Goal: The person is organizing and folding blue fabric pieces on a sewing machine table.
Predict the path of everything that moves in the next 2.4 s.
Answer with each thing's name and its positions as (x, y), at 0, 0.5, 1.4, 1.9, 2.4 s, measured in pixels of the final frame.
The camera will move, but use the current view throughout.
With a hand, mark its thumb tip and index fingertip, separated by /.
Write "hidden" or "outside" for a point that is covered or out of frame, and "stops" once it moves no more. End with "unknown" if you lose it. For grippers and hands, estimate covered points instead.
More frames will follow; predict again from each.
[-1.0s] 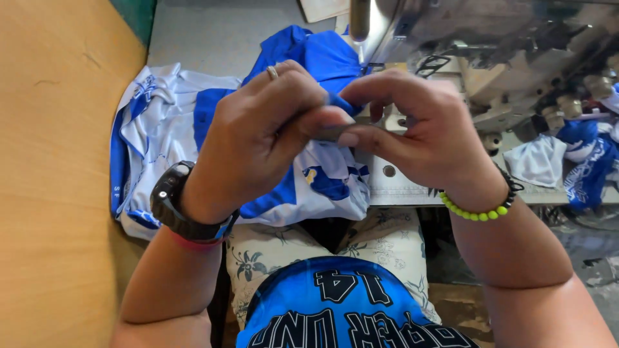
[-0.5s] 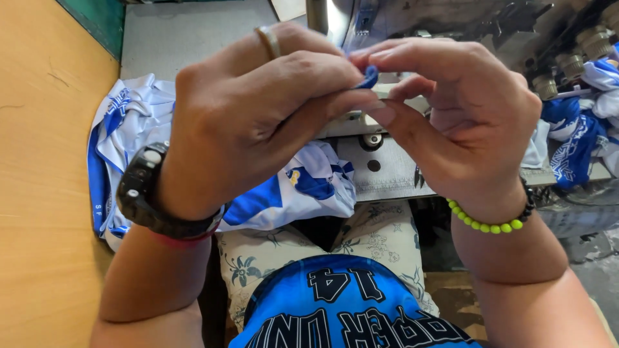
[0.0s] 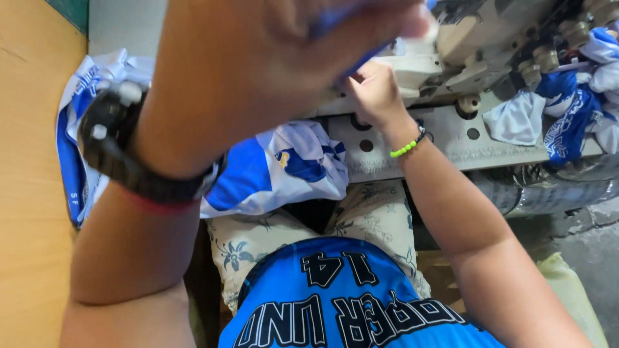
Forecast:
blue and white jersey fabric: (309, 72) (328, 92) (318, 112) (307, 93) (310, 76)
left hand: (421, 59)/(408, 55) (390, 205)/(394, 212) (310, 55)/(315, 33) (306, 33)/(297, 37) (302, 18)/(297, 4)
right hand: (353, 85)/(367, 85) (382, 191)/(370, 184) (350, 175)/(339, 173) (336, 123)/(328, 119) (341, 83)/(339, 78)

